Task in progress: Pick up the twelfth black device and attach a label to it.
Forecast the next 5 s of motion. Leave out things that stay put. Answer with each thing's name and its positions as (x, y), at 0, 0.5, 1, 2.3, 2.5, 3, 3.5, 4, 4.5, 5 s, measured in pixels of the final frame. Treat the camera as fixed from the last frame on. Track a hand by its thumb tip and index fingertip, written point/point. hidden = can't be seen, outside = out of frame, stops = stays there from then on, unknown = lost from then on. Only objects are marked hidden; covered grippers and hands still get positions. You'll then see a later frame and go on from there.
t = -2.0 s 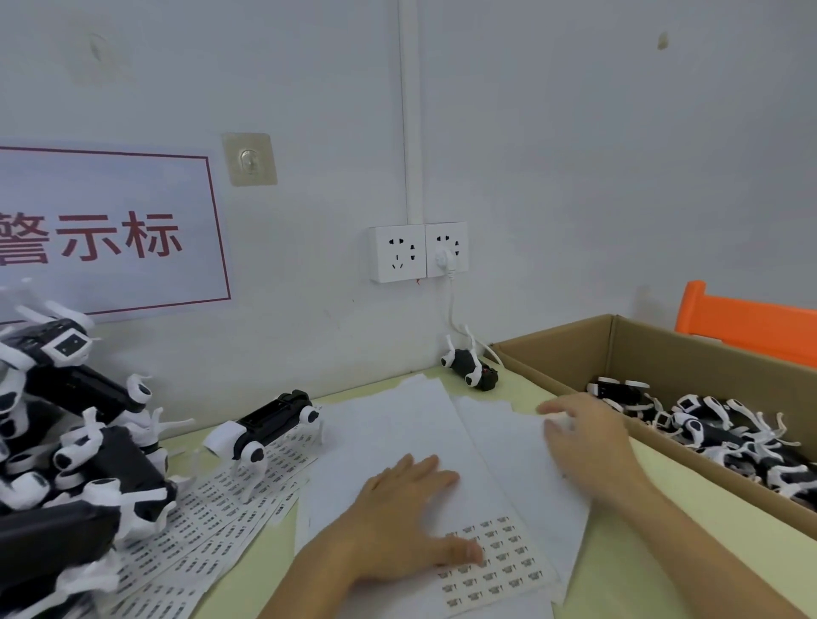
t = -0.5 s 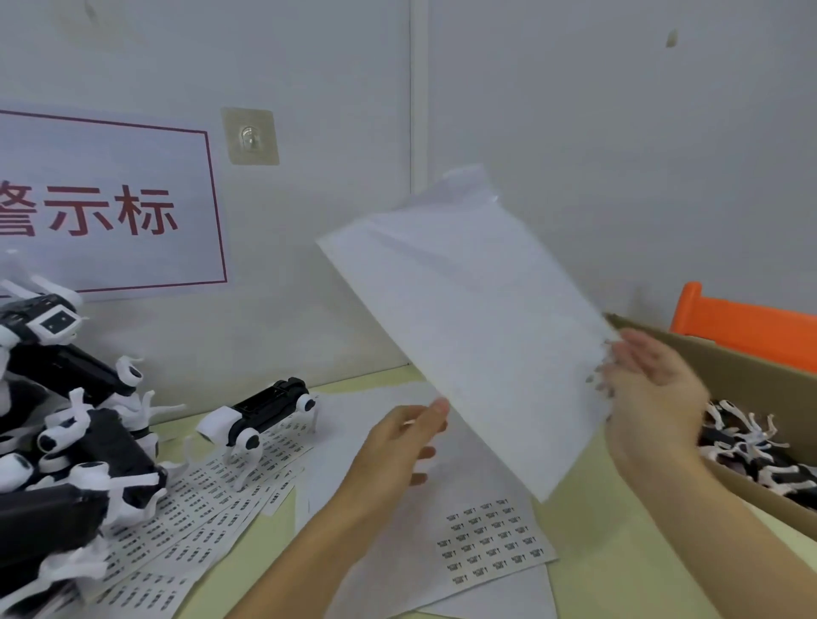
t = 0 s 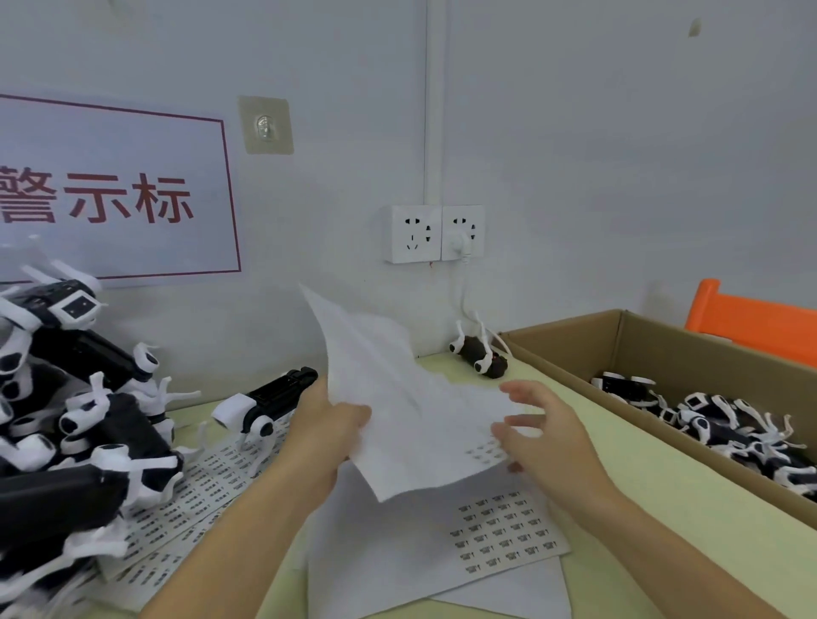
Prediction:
white label backing sheet: (408, 415) (399, 379) (422, 403) (377, 409) (388, 409) (396, 412) (397, 413) (396, 413) (405, 402) (408, 428)
left hand: (363, 413)/(369, 378) (360, 397)/(358, 370) (338, 351)/(280, 317) (477, 435)/(475, 428) (475, 429)/(477, 430) (477, 419)/(489, 425) (470, 420)/(469, 431) (470, 421)/(465, 436) (434, 418)/(441, 426) (440, 461)/(437, 461)
right hand: (492, 422)/(495, 386) (511, 413)/(497, 398) (542, 390)/(527, 378) (474, 435)/(471, 441) (475, 435)/(472, 441) (482, 424)/(475, 433) (475, 438)/(466, 455) (478, 448)/(469, 462) (490, 465)/(506, 475) (473, 450)/(462, 474)

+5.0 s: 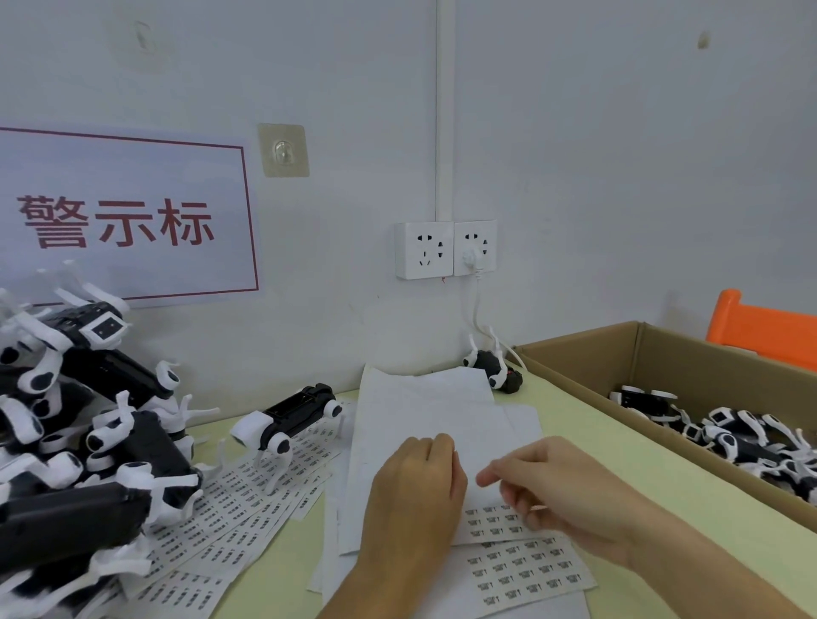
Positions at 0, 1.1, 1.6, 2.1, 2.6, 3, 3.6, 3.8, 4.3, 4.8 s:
black and white robot dog: (291, 416) (291, 416) (287, 382) (419, 444) (443, 470) (435, 472) stops
small printed label: hidden (481, 450) (473, 452) (492, 427) (473, 454) stops
left hand: (456, 479)/(453, 480) (370, 415)/(363, 381) (303, 395)/(285, 386) (455, 437)/(454, 457) (475, 465)/(478, 401) (470, 473)/(478, 406) (474, 466)/(482, 407) stops
right hand: (490, 468)/(479, 493) (480, 436)/(477, 456) (477, 443)/(472, 458) (492, 427)/(489, 440) (478, 449)/(478, 464) stops

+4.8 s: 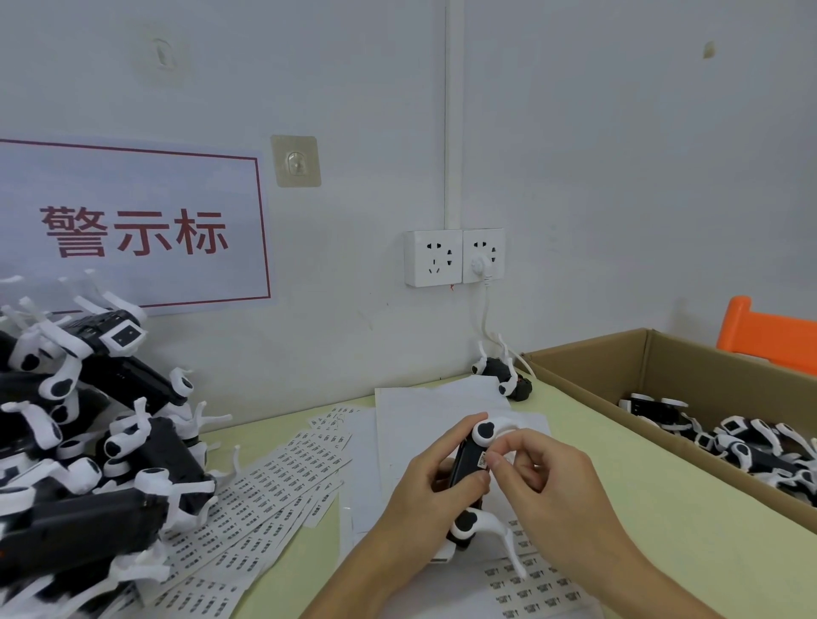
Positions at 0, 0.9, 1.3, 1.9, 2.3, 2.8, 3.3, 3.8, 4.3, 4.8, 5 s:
black and white robot dog: (466, 479) (468, 480) (470, 482) (472, 481) (457, 472) (449, 471) (452, 471) (446, 469) (448, 454) (476, 437) (531, 410)
small printed label: (483, 461) (484, 458) (479, 455) (471, 451) (466, 448) (457, 445) (460, 446) (454, 442) hidden hidden hidden
left hand: (489, 474)/(496, 415) (488, 465)/(499, 416) (489, 469)/(502, 420) (489, 469)/(504, 420) (472, 468)/(479, 409) (467, 470)/(478, 410) (467, 472)/(475, 406) (461, 473)/(476, 410) (451, 451)/(425, 394) (434, 423)/(432, 414) (424, 434)/(438, 433)
right hand: (490, 455)/(489, 473) (492, 456)/(488, 470) (488, 458)/(490, 473) (487, 456)/(502, 452) (507, 462)/(466, 442) (507, 490)/(444, 436) (502, 485)/(451, 425) (502, 490)/(442, 443) (506, 438)/(482, 423) (489, 455)/(485, 430) (574, 394)/(547, 424)

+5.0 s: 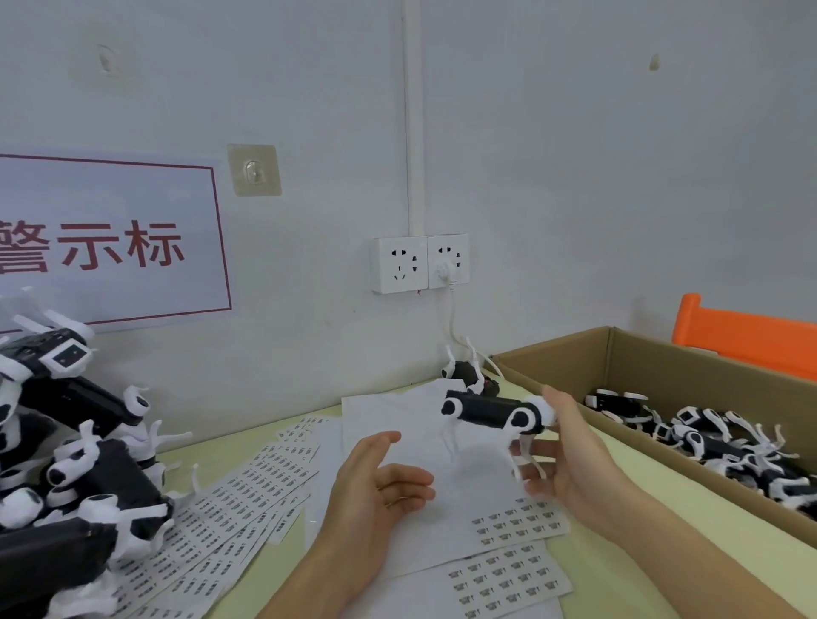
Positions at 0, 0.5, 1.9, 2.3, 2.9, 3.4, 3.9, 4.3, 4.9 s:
black and white robot dog: (54, 562) (54, 562) (54, 562) (133, 529) (270, 473) (404, 418) (337, 429) (307, 435) (307, 435)
left hand: (390, 441)/(404, 439) (396, 456)/(416, 453) unknown
right hand: (534, 394)/(511, 425) (618, 387)/(586, 379) unknown

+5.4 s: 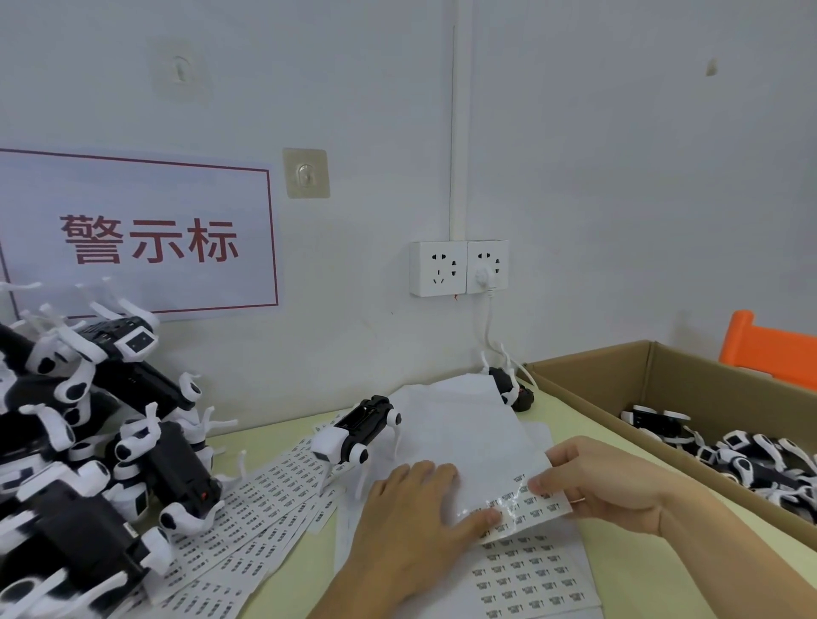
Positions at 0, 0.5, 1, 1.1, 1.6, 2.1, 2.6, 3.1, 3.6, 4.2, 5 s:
white label backing sheet: (462, 453) (442, 451) (439, 451) (439, 451) (439, 450) (436, 452) (434, 453) (435, 452) (434, 453) (466, 466) (447, 472)
left hand: (496, 510)/(461, 473) (514, 486)/(505, 457) (500, 468)/(502, 452) (498, 471)/(502, 456) (513, 483)/(499, 457) (501, 451)/(504, 463) (499, 446)/(489, 461) (486, 444)/(499, 462) (500, 442)/(498, 461) (423, 450)/(436, 459) (448, 506)/(449, 507)
right hand: (530, 492)/(518, 498) (506, 466)/(501, 471) (496, 454)/(486, 457) (498, 457)/(488, 458) (505, 463)/(490, 459) (494, 458)/(495, 467) (498, 460)/(489, 471) (502, 462)/(488, 469) (500, 456)/(488, 467) (545, 469)/(539, 493) (478, 476)/(461, 487)

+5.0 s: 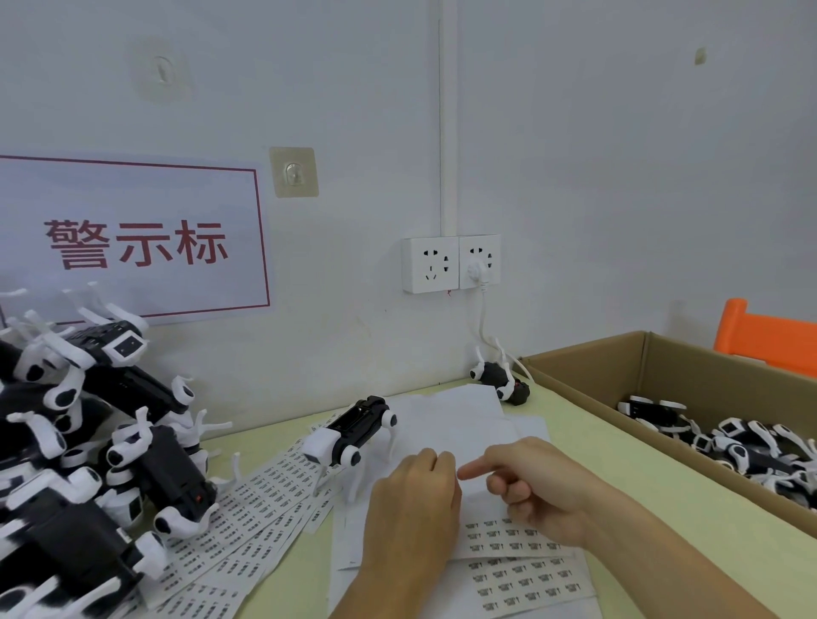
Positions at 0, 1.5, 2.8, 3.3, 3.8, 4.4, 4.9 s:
small printed label: hidden (454, 430) (451, 462) (451, 462) (447, 477) (453, 477) (452, 472)
left hand: (444, 502)/(444, 502) (442, 455)/(437, 422) (446, 464)/(449, 485) (452, 462)/(451, 481) (428, 471)/(440, 497) (424, 469)/(436, 488) (370, 432)/(344, 388)
right hand: (473, 471)/(457, 482) (463, 439)/(447, 434) (484, 459)/(454, 452) (453, 456)/(453, 463) (450, 476)/(452, 488) (461, 481)/(452, 480) (469, 479)/(455, 480)

